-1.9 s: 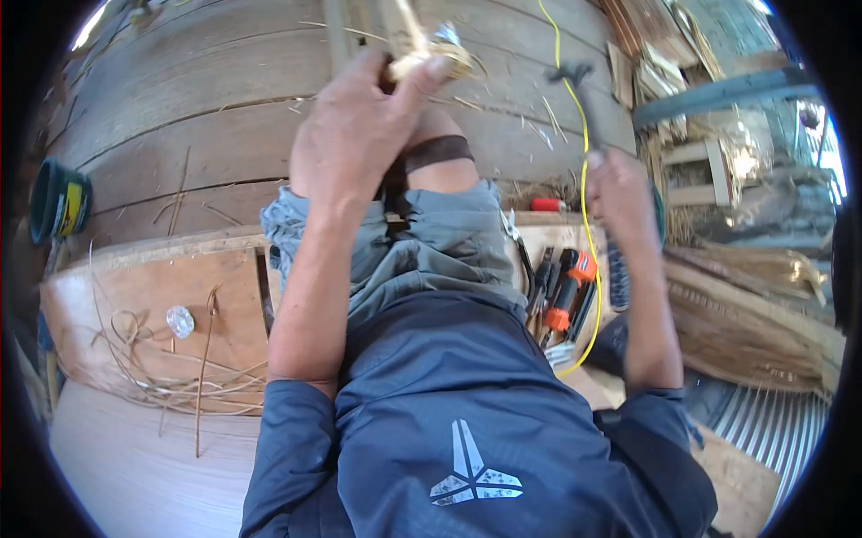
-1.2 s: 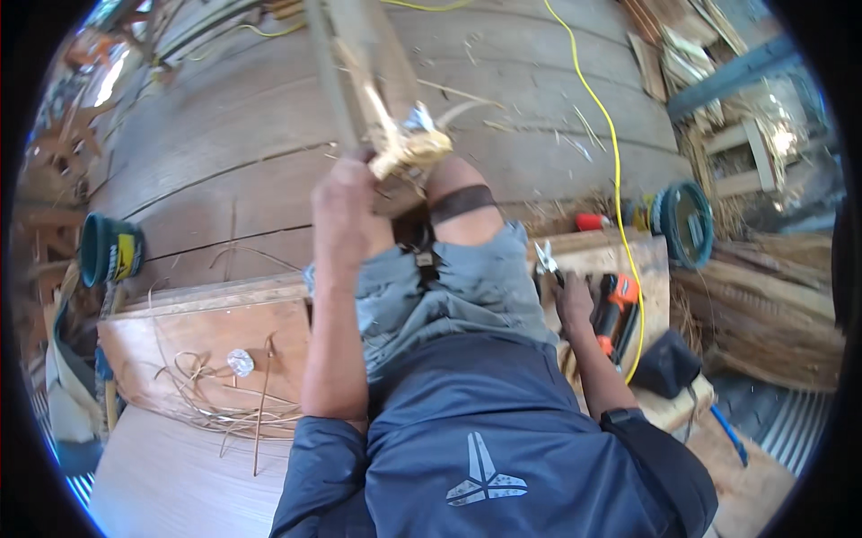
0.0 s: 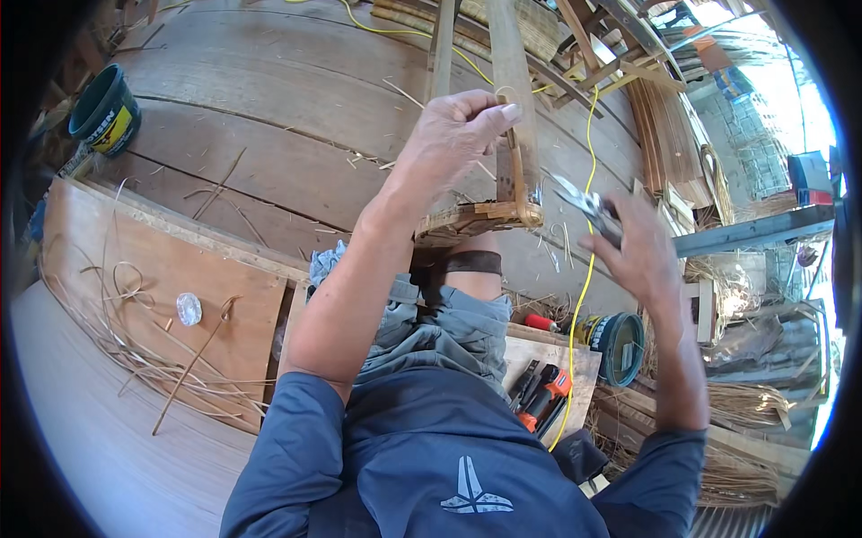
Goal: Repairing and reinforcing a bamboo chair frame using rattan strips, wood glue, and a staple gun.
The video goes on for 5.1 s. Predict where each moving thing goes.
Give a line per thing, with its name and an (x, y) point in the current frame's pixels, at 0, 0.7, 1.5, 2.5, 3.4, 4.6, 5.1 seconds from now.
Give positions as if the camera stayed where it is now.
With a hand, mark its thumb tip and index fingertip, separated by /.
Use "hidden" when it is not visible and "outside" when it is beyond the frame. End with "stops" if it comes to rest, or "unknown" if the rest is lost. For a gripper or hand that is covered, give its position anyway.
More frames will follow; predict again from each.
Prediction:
black-handled cutting pliers: (591, 210) (571, 333) hidden hidden hidden hidden (505, 367)
small clear glue cup: (189, 309) (189, 309) (267, 275) (361, 269) (428, 226) (471, 291) (474, 296)
small glue applicator stick: hidden hidden (288, 290) (376, 271) (540, 196) (504, 285) (503, 294)
short curved rattan offcut: (510, 118) (319, 234) (231, 306) stops
left hand: (516, 113)/(513, 122) (294, 202)/(295, 211) (270, 287)/(244, 265) (363, 286)/(345, 244) (424, 251)/(411, 199) (434, 315)/(443, 267) (428, 316)/(440, 270)
right hand: (581, 243)/(605, 208) (567, 285)/(567, 295) (365, 294)/(356, 273) (384, 270)/(379, 262) (571, 219)/(563, 202) (516, 301)/(518, 287) (509, 305)/(507, 298)

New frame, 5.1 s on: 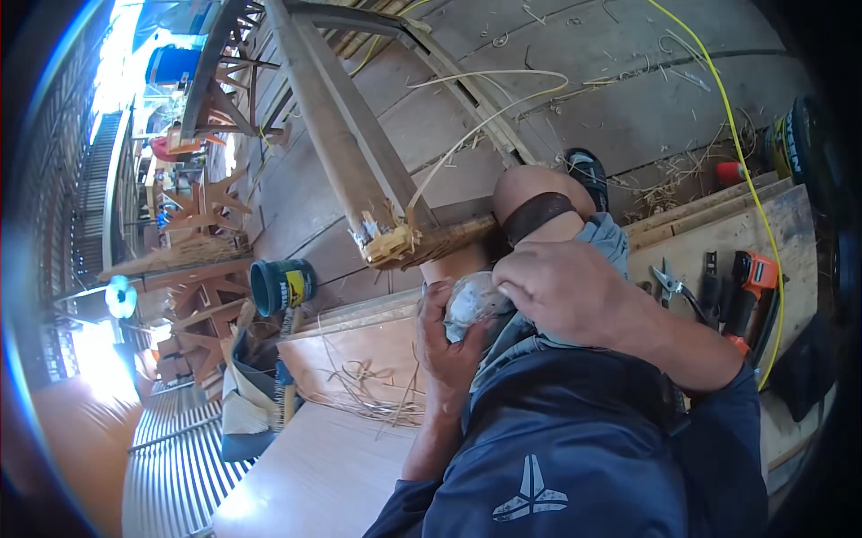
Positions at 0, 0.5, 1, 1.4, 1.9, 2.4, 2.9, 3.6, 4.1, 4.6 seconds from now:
small clear glue cup: (474, 303) (442, 295) (415, 307) (412, 318) (428, 325) (374, 364) stops
small glue applicator stick: (496, 286) (437, 204) (407, 227) (433, 200) hidden hidden hidden hidden hidden hidden
left hand: (484, 319)/(447, 288) (458, 313)/(413, 284) (431, 324)/(390, 298) (427, 331)/(389, 307) (438, 339)/(410, 325) (380, 362)/(372, 368) (371, 371)/(365, 375) outside outside (437, 377)/(446, 382)
right hand: (514, 292)/(510, 284) (470, 206)/(454, 202) (432, 235)/(417, 229) (462, 215)/(450, 203) (412, 307)/(402, 280) (450, 188)/(446, 185) (473, 181)/(469, 178) (622, 156)/(628, 153) (709, 214)/(713, 212) (702, 347)/(711, 364)

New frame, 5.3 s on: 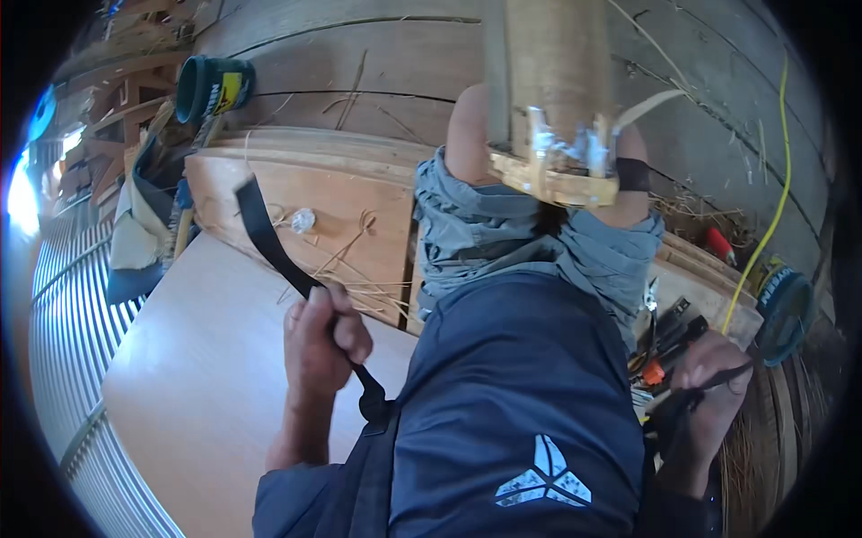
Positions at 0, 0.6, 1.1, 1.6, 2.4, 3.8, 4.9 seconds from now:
left hand: (325, 287)/(350, 305) (505, 398)/(504, 374) (503, 387)/(539, 368) (494, 401)/(472, 392) (539, 400)/(535, 385) (541, 381)/(534, 362) (345, 269)/(343, 269)
right hand: (689, 373)/(683, 378) (546, 353)/(559, 343) (536, 388)/(532, 395) (573, 411)/(578, 382) (575, 360)/(592, 335) (605, 319)/(592, 313) (562, 248)/(565, 233)

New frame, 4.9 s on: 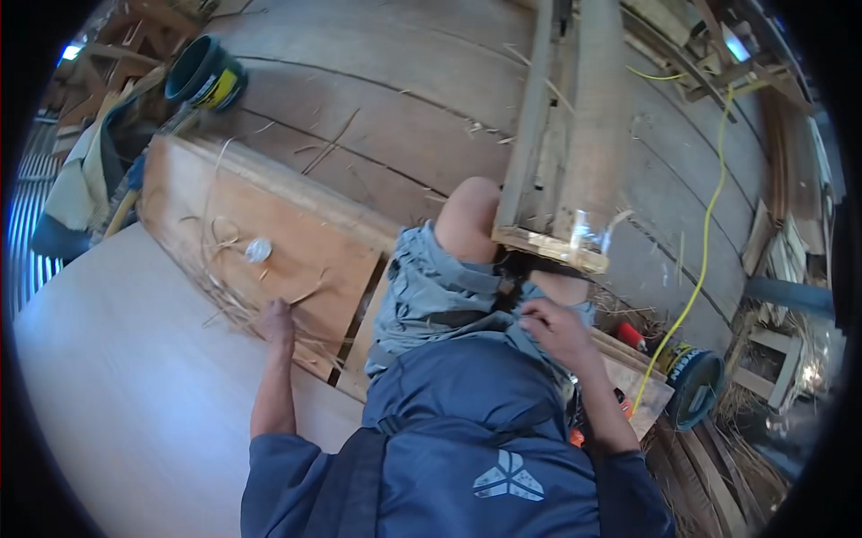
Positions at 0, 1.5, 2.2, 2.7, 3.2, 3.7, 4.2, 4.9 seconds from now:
long bent rattan strip: hidden hidden hidden hidden hidden (190, 291) (239, 295) (326, 295)
thin looped rattan strip: (231, 223) (231, 223) (221, 213) (193, 255) (187, 296) hidden hidden hidden
long pale rattan strip: hidden (216, 287) (173, 260) stops
left hand: (285, 305)/(283, 305) (246, 294)/(247, 296) (233, 234)/(236, 237) (195, 274)/(196, 267) (185, 308)/(186, 308) (193, 318)/(188, 314) (231, 306)/(235, 301) (319, 286)/(324, 283)
right hand: (527, 323)/(529, 312) (497, 293)/(497, 288) (498, 296)/(498, 293) (492, 291)/(492, 289) (489, 293)/(490, 289) (462, 302)/(463, 298) (426, 331)/(423, 316) (383, 329)/(378, 319)

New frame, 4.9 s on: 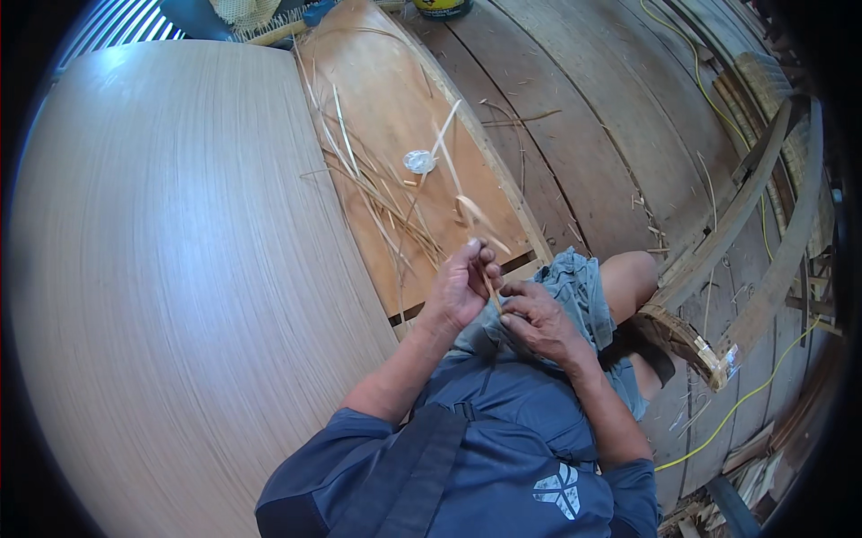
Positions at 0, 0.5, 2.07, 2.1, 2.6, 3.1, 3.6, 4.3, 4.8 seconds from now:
long bent rattan strip: (477, 256) (432, 243) (408, 232) (402, 245) (480, 161) (478, 153) (483, 154) (481, 155) (475, 163)
long pale rattan strip: (318, 114) (318, 114) (318, 114) (318, 114) (318, 114) (328, 153) (335, 155) (327, 155) (327, 155)
left hand: (472, 241)/(479, 243) (355, 157)/(370, 164) (234, 125)/(234, 118) (237, 108)/(236, 100) (370, 221)/(362, 232) (351, 212)/(352, 212) (360, 192)/(362, 193) (376, 191)/(360, 191) (375, 193)/(365, 195)
right hand: (511, 320)/(510, 308) (543, 344)/(544, 341) (494, 301)/(490, 305) (500, 302)/(496, 304) (535, 289)/(527, 293) (532, 277)/(523, 280) (534, 278)/(526, 280) (535, 278)/(526, 283) (532, 283)/(524, 287)

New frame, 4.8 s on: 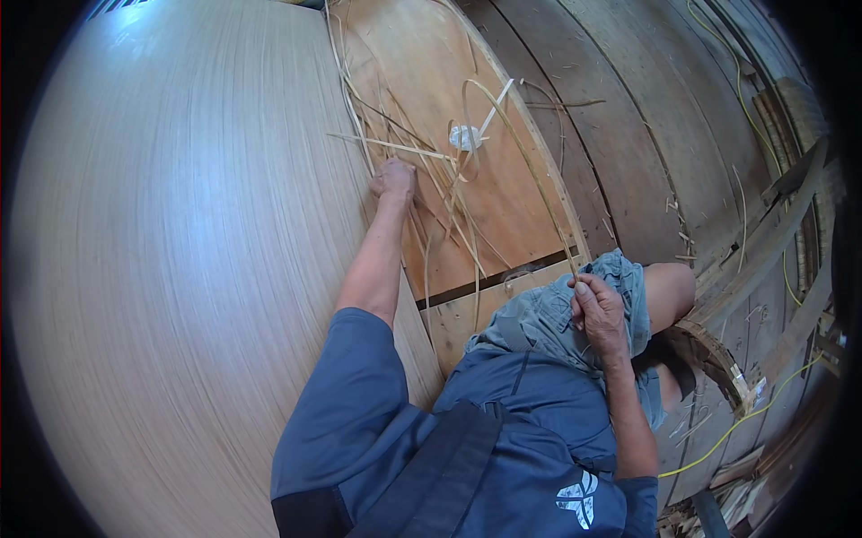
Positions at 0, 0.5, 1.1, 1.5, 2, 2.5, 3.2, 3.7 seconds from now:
straight tan rattan strip: hidden hidden (438, 278) (539, 313) (565, 324) stops
long bent rattan strip: (520, 145) (525, 117) (499, 105) (499, 105) (499, 105) hidden hidden hidden
thin looped rattan strip: hidden hidden (427, 108) (427, 108) (427, 108) (355, 139) (331, 112) (326, 117)
long pale rattan strip: (358, 121) (363, 124) (386, 182) (406, 178) (378, 181) (356, 183) (361, 141) (361, 141)
left hand: (408, 166)/(397, 167) (373, 149)/(377, 156) (457, 224)/(462, 224) (461, 185)/(449, 192) (429, 176)/(417, 180) (334, 150)/(336, 159) (304, 110)/(291, 103) (474, 190)/(459, 195)
right hand: (579, 284)/(568, 286) (556, 222)/(550, 191) (515, 224)/(514, 207) (596, 244)/(587, 242) (630, 282)/(622, 277) (618, 279)/(611, 275) stops

